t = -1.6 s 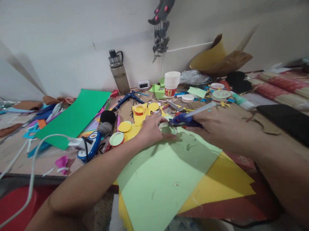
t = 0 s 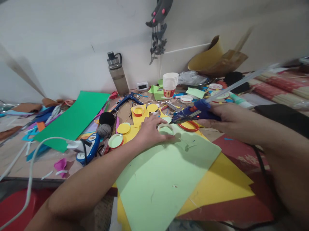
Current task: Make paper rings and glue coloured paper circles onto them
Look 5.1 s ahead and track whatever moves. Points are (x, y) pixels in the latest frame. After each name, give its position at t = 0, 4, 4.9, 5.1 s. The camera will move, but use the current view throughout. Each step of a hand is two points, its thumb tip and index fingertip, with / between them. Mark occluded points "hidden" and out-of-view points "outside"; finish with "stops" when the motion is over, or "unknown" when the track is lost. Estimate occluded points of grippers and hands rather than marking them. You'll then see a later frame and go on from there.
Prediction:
left hand: (175, 138)/(168, 125) (175, 141)/(166, 123) (165, 145)/(156, 122) (161, 142)/(156, 120)

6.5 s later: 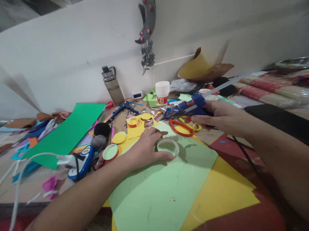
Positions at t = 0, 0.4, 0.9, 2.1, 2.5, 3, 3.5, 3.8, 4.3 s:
blue hot glue gun: (189, 108) (190, 108) (197, 99) (177, 124) (173, 131) (170, 133) (176, 131) (177, 130) (180, 127)
paper ring on light green paper piece: (168, 148) (168, 149) (159, 137) (157, 144) (157, 144) (158, 145) (158, 144) stops
left hand: (175, 158)/(171, 137) (177, 169)/(173, 140) (165, 151)/(160, 128) (161, 158)/(155, 129) (162, 158)/(157, 130) (159, 155)/(157, 138) (160, 155)/(158, 137) (160, 154)/(157, 137) (161, 156)/(159, 129)
right hand: (189, 118)/(190, 117) (189, 118)/(191, 117) (191, 109)/(194, 112) (177, 132)/(177, 130) (174, 138)/(181, 140) (171, 139)/(178, 142) (178, 135)/(187, 140) (179, 135)/(186, 137) (182, 132)/(195, 138)

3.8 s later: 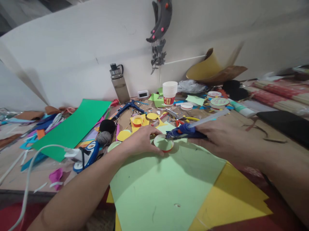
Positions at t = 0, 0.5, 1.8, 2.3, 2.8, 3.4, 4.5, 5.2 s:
blue hot glue gun: (184, 131) (188, 128) hidden hidden (188, 129) (190, 127) (206, 102) (262, 118)
left hand: (166, 154)/(163, 137) (166, 156)/(165, 129) (175, 152)/(168, 133) (177, 152)/(167, 134) (178, 151)/(168, 134) (177, 152)/(167, 134) (174, 145)/(166, 131) (172, 145)/(165, 131)
right hand: (186, 136)/(194, 139) (190, 133)/(203, 140) unknown

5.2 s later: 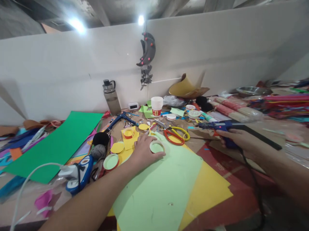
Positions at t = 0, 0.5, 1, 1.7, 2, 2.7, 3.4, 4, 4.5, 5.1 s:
blue hot glue gun: (222, 128) (220, 130) (219, 132) (218, 135) stops
paper ring on light green paper piece: (157, 148) (157, 148) (157, 147) (157, 149) (156, 138) (154, 135) (156, 140) (156, 138) stops
left hand: (164, 153)/(157, 140) (163, 153)/(157, 141) (164, 153)/(157, 140) (145, 130)/(144, 131) (141, 124)/(142, 129) (151, 134)/(150, 137) (153, 137)/(150, 140) (151, 133)/(155, 134) (151, 133)/(155, 134) (151, 132)/(154, 140)
right hand: (214, 131)/(219, 136) (212, 132)/(218, 140) (192, 133)/(196, 137) (157, 155)/(152, 142) (154, 146)/(154, 125) (159, 133)/(158, 128) (159, 138)/(157, 138) (158, 131)/(157, 135) (158, 131)/(154, 131) (158, 131)/(156, 132)

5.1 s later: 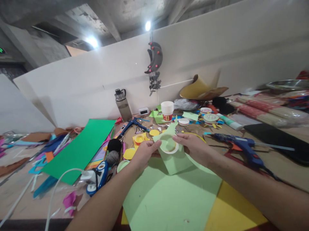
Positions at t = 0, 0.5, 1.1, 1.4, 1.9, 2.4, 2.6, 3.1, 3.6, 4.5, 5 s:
paper ring on light green paper piece: (168, 144) (168, 145) (170, 147) (170, 147) (169, 148) (169, 148) (168, 147) (168, 145) (168, 145) (169, 151) (174, 170)
left hand: (162, 140)/(165, 147) (163, 141)/(166, 142) (164, 142)/(168, 147) (164, 142)/(168, 149) (163, 141)/(166, 150) (163, 141)/(167, 148) (162, 140)/(166, 147) (164, 143)/(166, 146) (165, 144)/(166, 140) (166, 144)/(166, 147) (142, 128)/(142, 133)
right hand: (170, 139)/(167, 139) (169, 138)/(167, 141) (170, 139)/(168, 141) (169, 140)/(168, 143) (169, 140)/(167, 141) (168, 140)/(168, 142) (168, 140)/(168, 143) (169, 140)/(169, 141) (169, 139)/(174, 143) (168, 142)/(172, 147) (168, 153)/(183, 159)

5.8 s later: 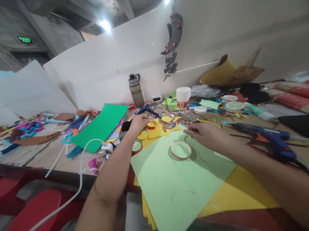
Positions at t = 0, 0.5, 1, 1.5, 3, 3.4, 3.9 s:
paper ring on yellow paper piece: (151, 126) (152, 114) (151, 125) (151, 125) (170, 122) (171, 122) (174, 120)
left hand: (150, 121)/(149, 121) (146, 112)/(145, 111) (144, 118)/(143, 120) (146, 116)/(146, 118) (176, 129)/(169, 109) (167, 117)/(166, 115) (172, 122)/(172, 118)
right hand: (185, 130)/(191, 136) (182, 128)/(182, 129) (180, 130)/(179, 131) (181, 129)/(180, 131) (176, 126)/(173, 125) (179, 124)/(174, 122) (179, 122)/(179, 121)

